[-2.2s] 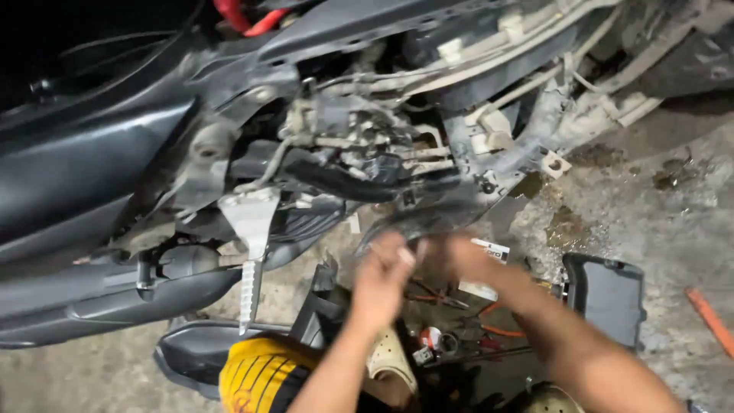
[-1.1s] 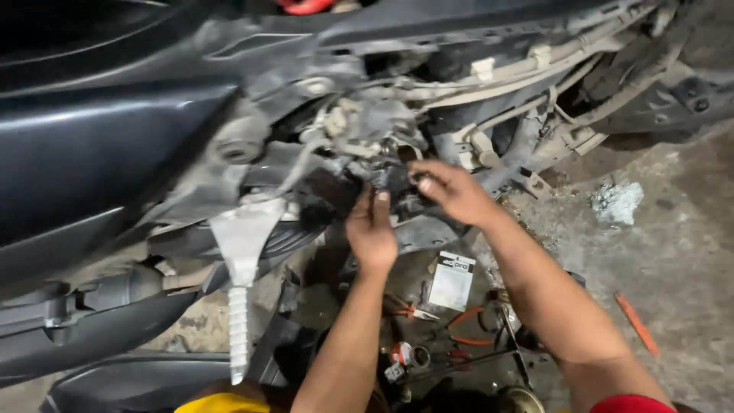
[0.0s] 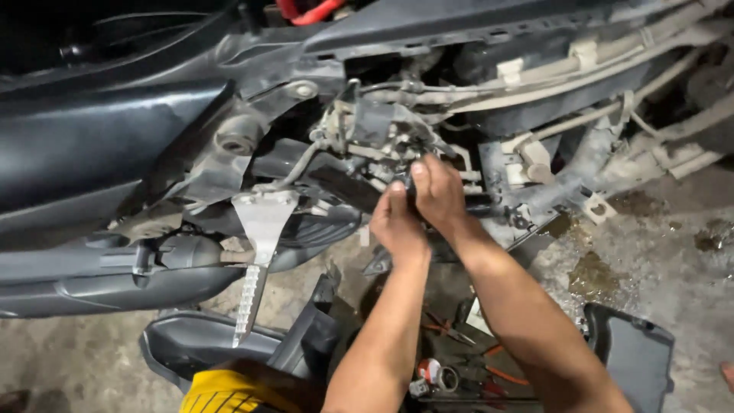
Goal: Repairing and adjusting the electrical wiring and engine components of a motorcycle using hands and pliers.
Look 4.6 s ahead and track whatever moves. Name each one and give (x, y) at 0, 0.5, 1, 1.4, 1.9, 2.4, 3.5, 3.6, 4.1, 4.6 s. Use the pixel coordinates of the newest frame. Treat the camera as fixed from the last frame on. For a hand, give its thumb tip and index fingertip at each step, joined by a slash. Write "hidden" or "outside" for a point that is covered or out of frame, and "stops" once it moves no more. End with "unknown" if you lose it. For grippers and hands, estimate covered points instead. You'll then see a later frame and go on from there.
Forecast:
small black engine sensor: (405, 181) (402, 174) (431, 186) (431, 186) hidden hidden (399, 188) (402, 187) (404, 181) (403, 181)
left hand: (399, 183)/(400, 183) (392, 196)/(403, 192) outside outside outside/(169, 374) outside/(185, 388) (385, 181)/(392, 183) (390, 179)/(394, 181) (393, 172)/(403, 174) (386, 176)/(403, 184)
right hand: (416, 161)/(418, 171) (420, 169)/(417, 168) outside (477, 299)/(491, 285) (454, 165)/(438, 175) (454, 164)/(442, 194) (419, 196)/(417, 186) (421, 196)/(420, 184) (420, 190)/(419, 178) (415, 186)/(417, 174)

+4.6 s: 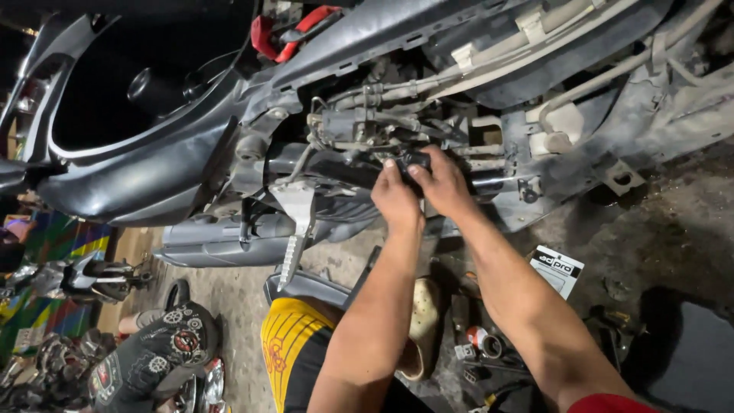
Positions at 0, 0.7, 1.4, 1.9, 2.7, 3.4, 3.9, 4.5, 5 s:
left hand: (388, 161)/(404, 167) (390, 170)/(399, 167) (389, 168)/(400, 164) (396, 165)/(404, 161) (389, 164)/(403, 164) (391, 169)/(404, 169) (384, 174)/(399, 176) (390, 175)/(403, 167) (545, 160)/(543, 139)
right hand: (412, 168)/(416, 157) (452, 166)/(438, 154) (464, 162)/(460, 152) (416, 169)/(426, 167) (414, 170)/(422, 166) (481, 283)/(488, 244) (383, 295)/(398, 256) (438, 383)/(450, 350) (453, 347)/(460, 336)

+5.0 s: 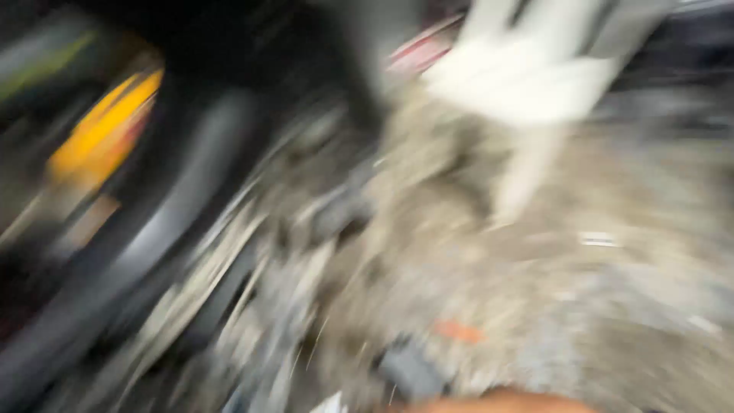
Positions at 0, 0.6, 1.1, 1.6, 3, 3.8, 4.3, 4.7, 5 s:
small black engine sensor: hidden hidden (232, 313) (228, 318) (231, 325) (224, 328) (236, 326) (230, 322) (228, 320)
left hand: (316, 259)/(306, 246) (232, 341)/(212, 331) (199, 331)/(213, 316) (261, 354)/(241, 338) (249, 373)/(207, 353) (264, 369)/(196, 347) (249, 411)/(234, 388) (248, 401)/(230, 377) (247, 405)/(232, 383)
right hand: outside outside outside/(365, 399) outside/(348, 389) (224, 344)/(241, 320) (216, 344)/(229, 315) (269, 301)/(265, 290) (232, 335)/(241, 311) (229, 332)/(239, 312)

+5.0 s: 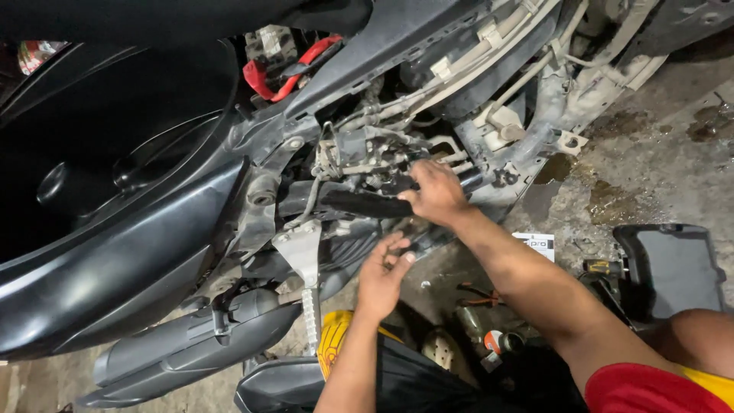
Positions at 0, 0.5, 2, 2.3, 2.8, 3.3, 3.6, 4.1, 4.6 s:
small black engine sensor: (403, 184) (406, 187) (392, 191) (392, 192) (396, 188) (394, 187) (395, 184) (391, 186) (384, 184)
left hand: (410, 255)/(400, 235) (403, 244)/(387, 221) (378, 203)/(364, 187) (387, 205)/(365, 182) (394, 219)/(367, 218) (442, 234)/(420, 200) (424, 251)/(387, 193) (414, 263)/(392, 200) (399, 244)/(391, 206)
right hand: (402, 195)/(413, 179) (400, 198)/(407, 178) (379, 201)/(389, 181) (383, 206)/(386, 181) (394, 196)/(392, 173) (398, 198)/(392, 172) (393, 194)/(390, 174) (371, 187)/(381, 163) (367, 185)/(387, 157)

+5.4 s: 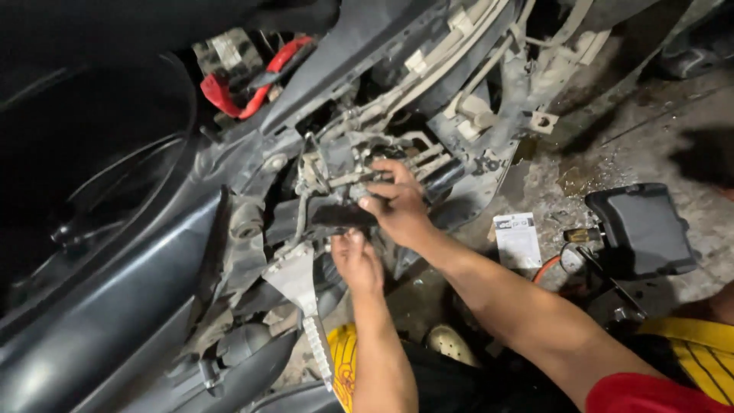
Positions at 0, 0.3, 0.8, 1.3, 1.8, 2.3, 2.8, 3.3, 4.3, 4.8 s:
orange-handled long-nose pliers: (545, 271) (545, 271) (545, 271) (545, 271) (545, 271) (545, 271) (545, 271) (545, 271) (545, 271) (537, 307)
left hand: (363, 233)/(346, 224) (366, 221)/(348, 217) (361, 239)/(349, 229) (364, 234)/(349, 216) (363, 230)/(361, 222) (365, 230)/(362, 226) (374, 219)/(368, 222) (357, 208)/(360, 205) (352, 241)/(340, 235) (347, 223)/(345, 217)
right hand: (357, 199)/(367, 190) (369, 202)/(371, 193) (366, 207)/(366, 191) (365, 195)/(373, 192) (360, 196)/(370, 181) (356, 194)/(371, 189) (347, 202)/(368, 191) (356, 204)/(357, 198) (521, 284)/(522, 266) (521, 294)/(521, 280)

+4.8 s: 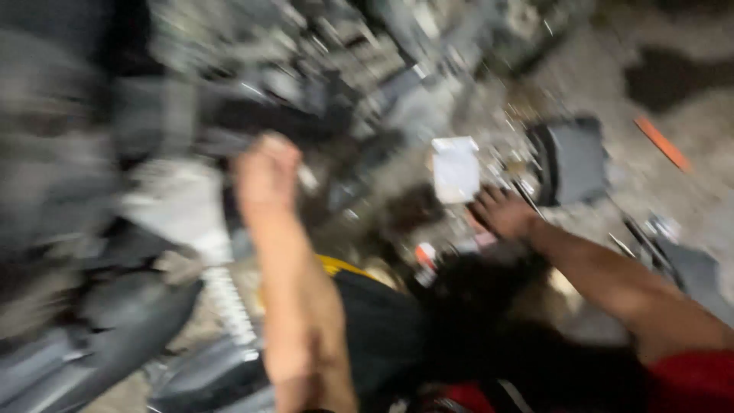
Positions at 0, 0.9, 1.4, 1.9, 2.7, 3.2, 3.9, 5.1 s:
orange-handled long-nose pliers: (479, 231) (386, 129) (376, 132) (363, 144) (377, 143) (383, 164) (344, 153) (352, 162)
left hand: (294, 129)/(290, 122) (301, 134)/(294, 105) (317, 134)/(314, 113) (320, 147)/(320, 128) (327, 168)/(284, 166) (349, 164)/(320, 142) (354, 187)/(327, 147) (364, 177)/(336, 142)
right hand: (474, 218)/(474, 204) (402, 190)/(399, 160) (382, 196)/(382, 161) (363, 194)/(360, 183) (388, 188)/(377, 172) (418, 223)/(405, 213) (393, 193)/(313, 159) (366, 204)/(332, 166)

